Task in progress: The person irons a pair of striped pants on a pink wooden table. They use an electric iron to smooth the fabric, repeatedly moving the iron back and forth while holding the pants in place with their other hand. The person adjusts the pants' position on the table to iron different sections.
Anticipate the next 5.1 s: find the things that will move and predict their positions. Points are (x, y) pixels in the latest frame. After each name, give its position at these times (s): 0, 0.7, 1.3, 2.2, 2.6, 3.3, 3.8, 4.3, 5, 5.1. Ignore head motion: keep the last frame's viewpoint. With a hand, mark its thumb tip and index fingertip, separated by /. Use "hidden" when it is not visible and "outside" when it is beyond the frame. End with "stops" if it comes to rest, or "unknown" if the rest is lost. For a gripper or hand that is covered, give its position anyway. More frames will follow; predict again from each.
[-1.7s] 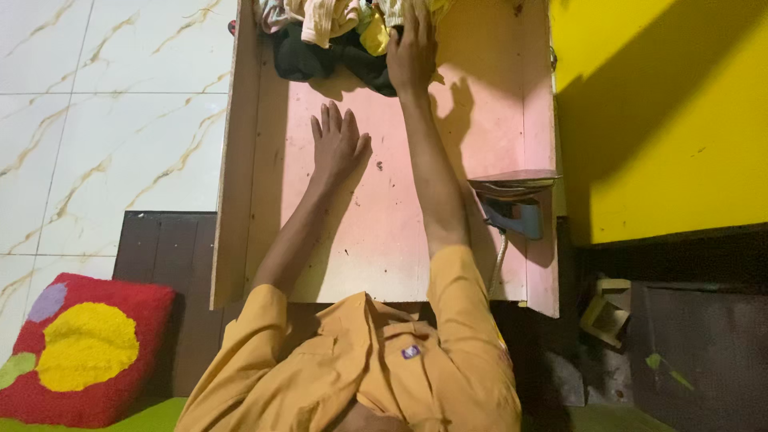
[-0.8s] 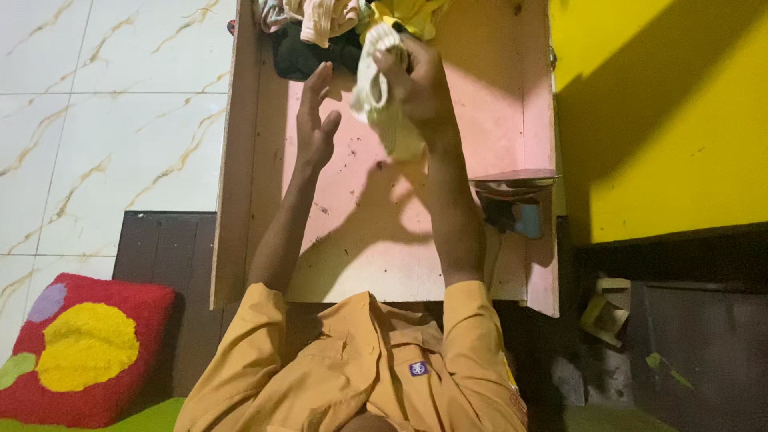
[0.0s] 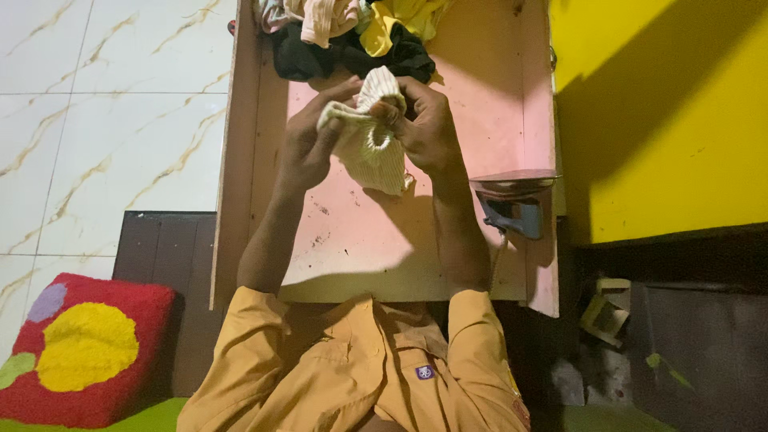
cream striped pants: (372, 134) (346, 158) (385, 131) (392, 146) (396, 147) (392, 160) (383, 158) stops
blue electric iron: (514, 202) (514, 202) (514, 202) (514, 202) (514, 202) (513, 201) (443, 182) (417, 178) (428, 184) (431, 181)
left hand: (341, 115)/(355, 90) (265, 108)/(288, 94) (354, 65)/(332, 42) (376, 174)/(364, 126) (406, 167)/(408, 123) (404, 172)/(402, 123) (388, 161)/(386, 109) stops
right hand: (377, 109)/(372, 90) (420, 147)/(435, 116) (428, 74)/(455, 51) (398, 133)/(416, 109) (473, 225)/(488, 218) (505, 223)/(520, 218) (441, 179)/(451, 177) (411, 145)/(432, 149) (422, 154)/(443, 158) (425, 150)/(446, 156)

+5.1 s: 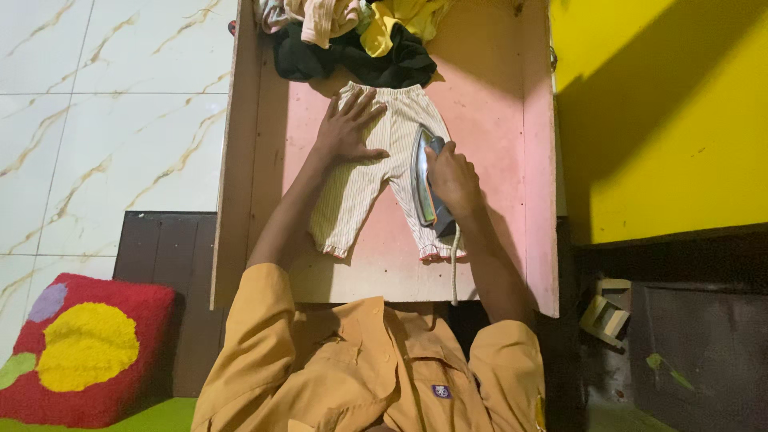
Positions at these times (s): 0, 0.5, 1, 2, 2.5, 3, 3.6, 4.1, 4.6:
blue electric iron: (433, 181) (437, 181) (440, 186) (441, 196) (441, 186) (446, 182) (450, 208) (408, 206) (424, 223)
left hand: (386, 158)/(384, 104) (385, 161)/(380, 102) (385, 160)/(381, 102) (384, 147)/(381, 102) (403, 173)/(391, 124) (401, 172)/(391, 121) (393, 153)/(393, 124) (379, 144)/(384, 121) (383, 148)/(385, 120)
right hand: (427, 151)/(448, 156) (433, 150)/(454, 156) (437, 155)/(436, 148) (436, 161)/(450, 166) (440, 149)/(456, 148) (446, 146)/(463, 147) (442, 179)/(457, 183) (398, 178)/(414, 177) (413, 196)/(429, 192)

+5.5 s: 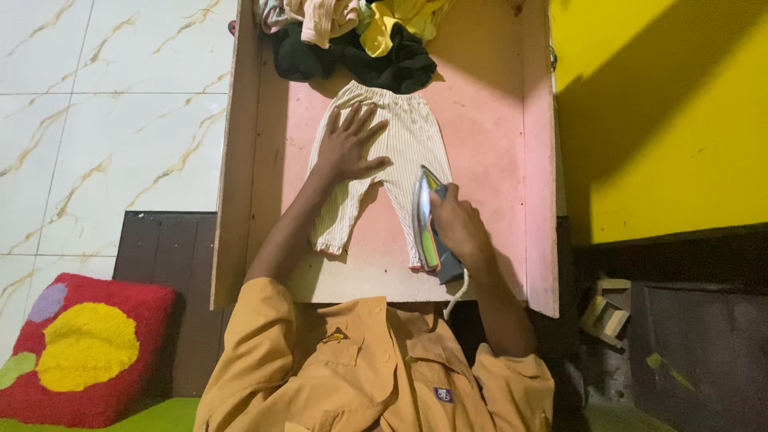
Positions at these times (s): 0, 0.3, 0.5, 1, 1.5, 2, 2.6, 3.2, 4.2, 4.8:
blue electric iron: (438, 223) (450, 220) (454, 222) (453, 183) (435, 169) (441, 174) (445, 170) (446, 155) (426, 156) (438, 163)
left hand: (390, 163)/(385, 122) (391, 172)/(386, 122) (391, 175)/(386, 121) (390, 177)/(384, 122) (395, 189)/(389, 127) stops
right hand: (432, 193)/(449, 195) (449, 191)/(466, 192) (454, 191)/(471, 194) (448, 156)/(467, 149) (430, 128)/(450, 130) (433, 136)/(435, 142) (434, 129)/(443, 135) (430, 109)/(443, 114) (417, 112)/(427, 122) (431, 120)/(441, 130)

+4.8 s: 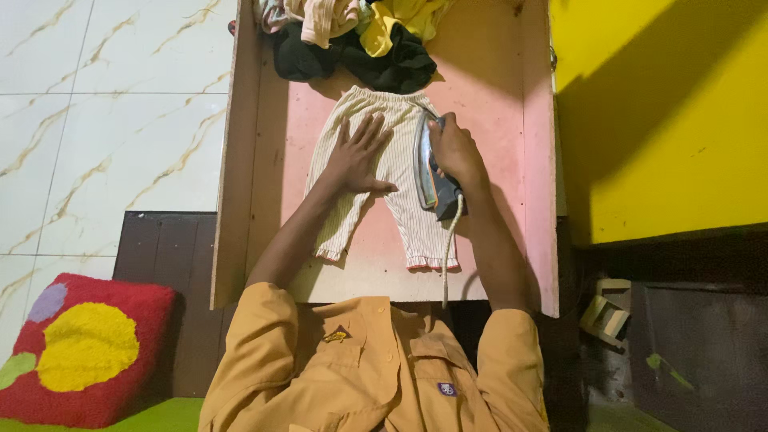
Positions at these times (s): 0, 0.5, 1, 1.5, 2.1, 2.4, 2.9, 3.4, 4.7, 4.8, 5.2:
blue electric iron: (438, 164) (445, 172) (440, 169) (444, 172) (455, 187) (432, 147) (432, 149) (435, 155) (411, 169) (410, 168) (412, 181)
left hand: (395, 193)/(389, 128) (395, 193)/(387, 128) (394, 195)/(389, 128) (394, 193)/(390, 128) (395, 194)/(389, 129) (395, 193)/(389, 127) (393, 194)/(387, 126) (391, 195)/(383, 125) (378, 180)/(375, 129) (378, 180)/(375, 129) (378, 187)/(381, 136)
right hand: (431, 121)/(442, 131) (438, 131)/(449, 140) (434, 127)/(444, 137) (439, 133)/(450, 142) (447, 150)/(458, 158) (427, 105)/(436, 111) (426, 106)/(439, 111) (433, 110)/(447, 115) (404, 133)/(403, 134) (401, 130)/(401, 129) (403, 148)/(414, 133)

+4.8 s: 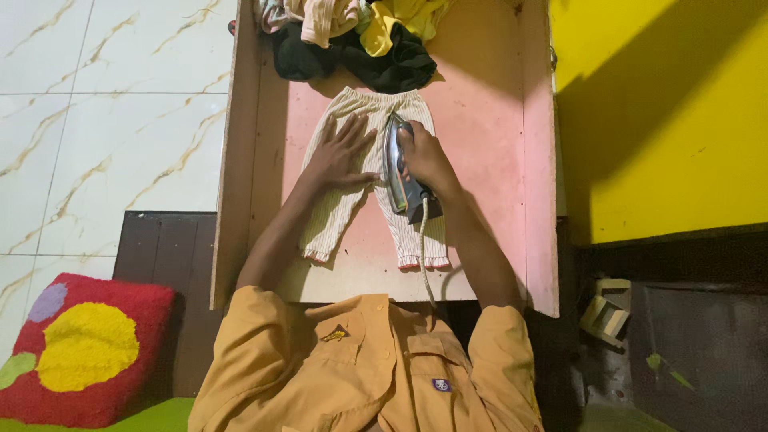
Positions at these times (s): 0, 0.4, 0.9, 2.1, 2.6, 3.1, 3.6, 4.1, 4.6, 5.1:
blue electric iron: (408, 168) (411, 181) (418, 191) (439, 216) (399, 197) (397, 213) (398, 217) (398, 220) (406, 236) (415, 248)
left hand: (377, 180)/(373, 129) (376, 187)/(380, 136) (377, 188)/(377, 133) (378, 190)/(376, 133) (366, 157)/(368, 128) (365, 152)/(367, 124) (364, 151)/(367, 123) (366, 153)/(367, 122) (372, 166)/(366, 124) (370, 167)/(365, 123)
right hand: (399, 130)/(400, 129) (401, 147)/(412, 133) (412, 162)/(427, 142) (438, 189)/(456, 168) (395, 174)/(412, 149) (387, 186)/(403, 159) (390, 192)/(406, 167) (391, 195)/(406, 170) (395, 213)/(410, 185) (408, 230)/(422, 199)

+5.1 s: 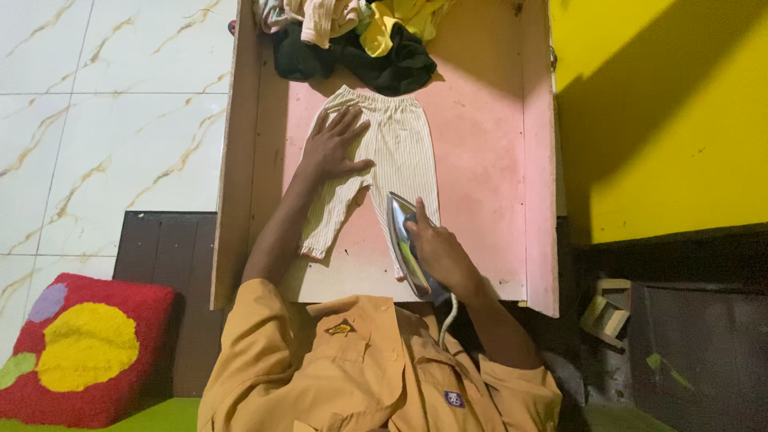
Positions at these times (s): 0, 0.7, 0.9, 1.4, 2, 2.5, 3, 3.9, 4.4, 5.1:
cream striped pants: (371, 163) (371, 163) (371, 163) (371, 163) (370, 159) (365, 147) stops
blue electric iron: (416, 247) (436, 254) (444, 256) (451, 257) (416, 148) (407, 132) (405, 127) (416, 124) (421, 126) (414, 127)
left hand: (372, 166)/(367, 122) (373, 166)/(367, 122) (373, 165)/(367, 121) (374, 164)/(368, 121) (371, 158)/(367, 118) (367, 145)/(370, 105) (382, 118)/(379, 86) stops
right hand: (410, 229)/(423, 198) (435, 235)/(448, 209) (445, 234)/(457, 211) (452, 237)/(465, 213) (410, 122)/(424, 98) (400, 97)/(415, 77) (397, 84)/(418, 84) (411, 78)/(427, 91) (416, 84)/(414, 109) (412, 79)/(417, 106)

